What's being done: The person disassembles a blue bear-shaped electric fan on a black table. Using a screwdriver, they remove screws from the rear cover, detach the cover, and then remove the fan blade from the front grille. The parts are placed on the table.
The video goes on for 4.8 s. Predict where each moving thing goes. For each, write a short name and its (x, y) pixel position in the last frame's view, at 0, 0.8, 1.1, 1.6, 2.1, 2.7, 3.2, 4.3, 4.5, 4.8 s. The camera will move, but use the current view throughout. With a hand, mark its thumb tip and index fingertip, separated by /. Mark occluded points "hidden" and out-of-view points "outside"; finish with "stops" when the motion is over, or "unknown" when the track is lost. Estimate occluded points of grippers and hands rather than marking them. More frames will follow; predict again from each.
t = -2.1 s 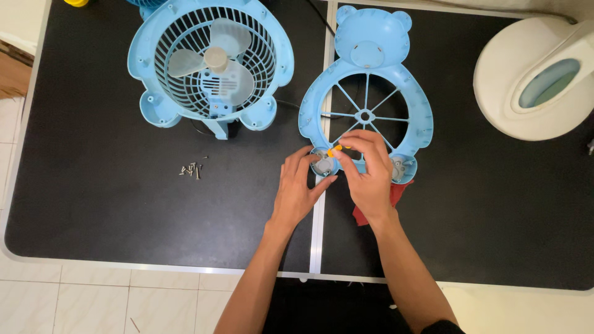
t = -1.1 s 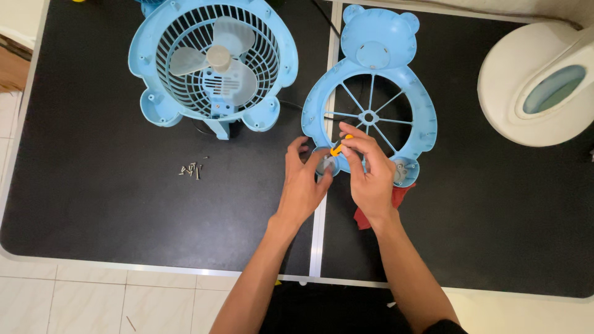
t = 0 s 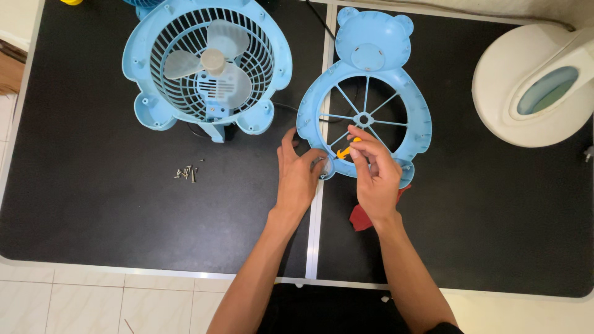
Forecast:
orange and black screwdriver: (345, 151) (342, 153) (340, 153) (338, 154) (338, 154) (352, 152) (375, 167) (341, 197) stops
left hand: (322, 165)/(324, 154) (217, 161)/(210, 157) (189, 168)/(185, 166) (192, 168)/(184, 163) (201, 162)/(199, 157) (242, 165)/(237, 160) (324, 175)/(320, 157) (328, 180)/(317, 151) stops
right hand: (352, 151)/(352, 143) (348, 153)/(350, 146) (348, 153)/(350, 145) (346, 153)/(348, 145) (346, 154)/(348, 146) (362, 151)/(366, 143) (390, 161)/(398, 148) (353, 206)/(359, 195) (353, 206)/(358, 195) (357, 196)/(363, 188)

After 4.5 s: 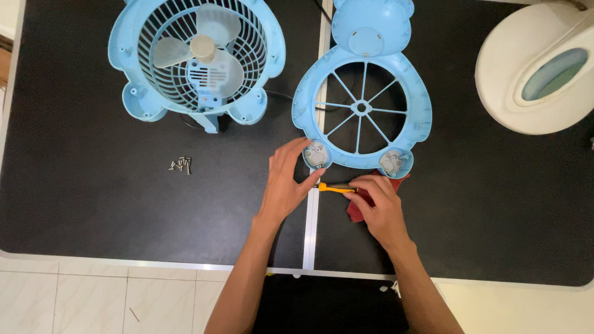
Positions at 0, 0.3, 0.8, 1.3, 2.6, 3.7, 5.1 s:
grey plastic paw insert: (316, 154) (316, 154) (316, 154) (315, 153) (315, 154) (327, 147) (416, 156)
left hand: (322, 172)/(308, 140) (325, 173)/(309, 139) (324, 173)/(307, 137) (324, 173)/(306, 136) (324, 173)/(310, 139) (324, 172)/(306, 136) (323, 172)/(317, 157)
right hand: (348, 197)/(352, 185) (351, 187)/(356, 178) (335, 160)/(338, 153) (322, 155)/(324, 143) (321, 153)/(316, 146) (332, 143)/(328, 135) (422, 156)/(427, 149)

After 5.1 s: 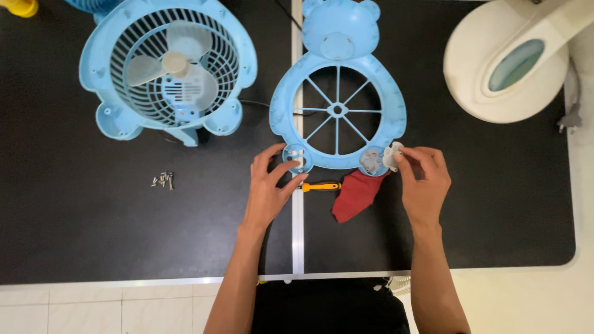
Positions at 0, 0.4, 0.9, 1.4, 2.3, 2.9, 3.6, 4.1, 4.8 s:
grey plastic paw insert: (393, 156) (422, 161) (421, 160) (420, 161) (424, 164) stops
grey plastic paw insert: (372, 161) (372, 161) (372, 161) (372, 161) (370, 155) (370, 154) (371, 154) (373, 155) (412, 144)
left hand: (305, 178)/(298, 164) (305, 176)/(298, 165) (364, 169)/(364, 156) (378, 173)/(379, 151) (376, 172)/(376, 137) stops
right hand: (398, 155)/(402, 149) (425, 160)/(428, 154) (423, 159)/(427, 154) (421, 159)/(424, 154) (372, 158)/(375, 146) (373, 154)/(375, 147) (376, 156)/(373, 149) (377, 155)/(377, 147) (415, 142)/(418, 136)

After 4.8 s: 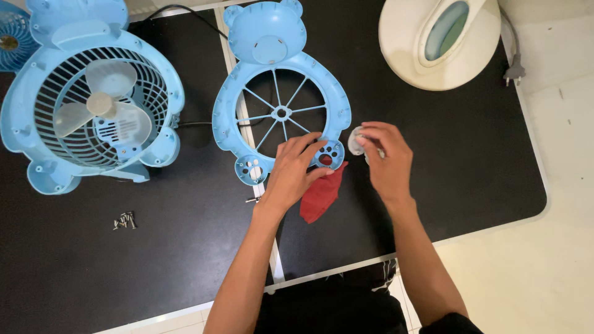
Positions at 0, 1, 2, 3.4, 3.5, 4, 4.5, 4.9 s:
blue bear-shaped spoked cover: (280, 109) (282, 108) (280, 107) (325, 75) (324, 74) (327, 68) (328, 65) (317, 76)
grey plastic paw insert: (357, 140) (394, 157) (387, 168) stops
left hand: (331, 173)/(325, 142) (330, 172)/(325, 145) (254, 156)/(236, 137) (289, 124)/(259, 98) (289, 122)/(259, 97) (292, 115)/(262, 91) (287, 117)/(261, 91) (236, 138)/(233, 129)
right hand: (361, 138)/(363, 131) (394, 155)/(395, 148) (372, 137)/(380, 120) (377, 107)/(397, 84) (377, 105)/(397, 83) (380, 99)/(399, 80) (382, 94)/(402, 73) (337, 105)/(347, 86)

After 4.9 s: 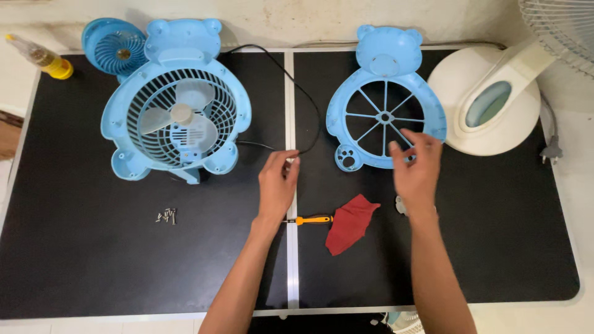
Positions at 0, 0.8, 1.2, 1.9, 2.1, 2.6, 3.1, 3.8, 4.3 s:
orange and black screwdriver: (310, 220) (310, 220) (310, 220) (310, 220) (310, 220) (310, 220) (310, 220) (315, 234) (320, 164)
blue bear fan body with blades: (179, 114) (196, 115) (198, 117) (263, 123) (276, 129) (284, 135) stops
left hand: (297, 160)/(295, 152) (114, 167)/(113, 156) (141, 166)/(128, 149) (211, 173)/(198, 150) (226, 179)/(211, 157) (236, 188)/(220, 166) (232, 185)/(217, 166) (245, 186)/(235, 171) (262, 183)/(259, 170)
right hand: (392, 147)/(404, 132) (243, 135)/(253, 119) (245, 139)/(250, 129) (313, 151)/(316, 137) (328, 157)/(334, 141) (335, 166)/(339, 150) (327, 211)/(329, 200) (314, 243)/(316, 229) (317, 171)/(330, 145)

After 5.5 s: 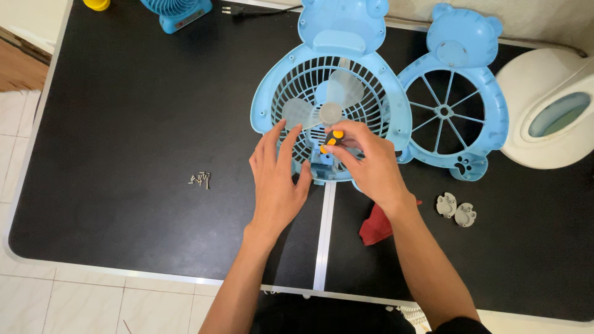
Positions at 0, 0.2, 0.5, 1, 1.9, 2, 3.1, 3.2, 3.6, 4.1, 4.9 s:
right hand: (328, 149)/(334, 128) (327, 149)/(333, 127) (325, 151)/(328, 130) (325, 152)/(326, 133) (339, 142)/(331, 121) (337, 143)/(327, 129) (333, 146)/(329, 135) (336, 145)/(331, 133) (335, 143)/(333, 131) (329, 148)/(329, 139) (336, 145)/(329, 124)

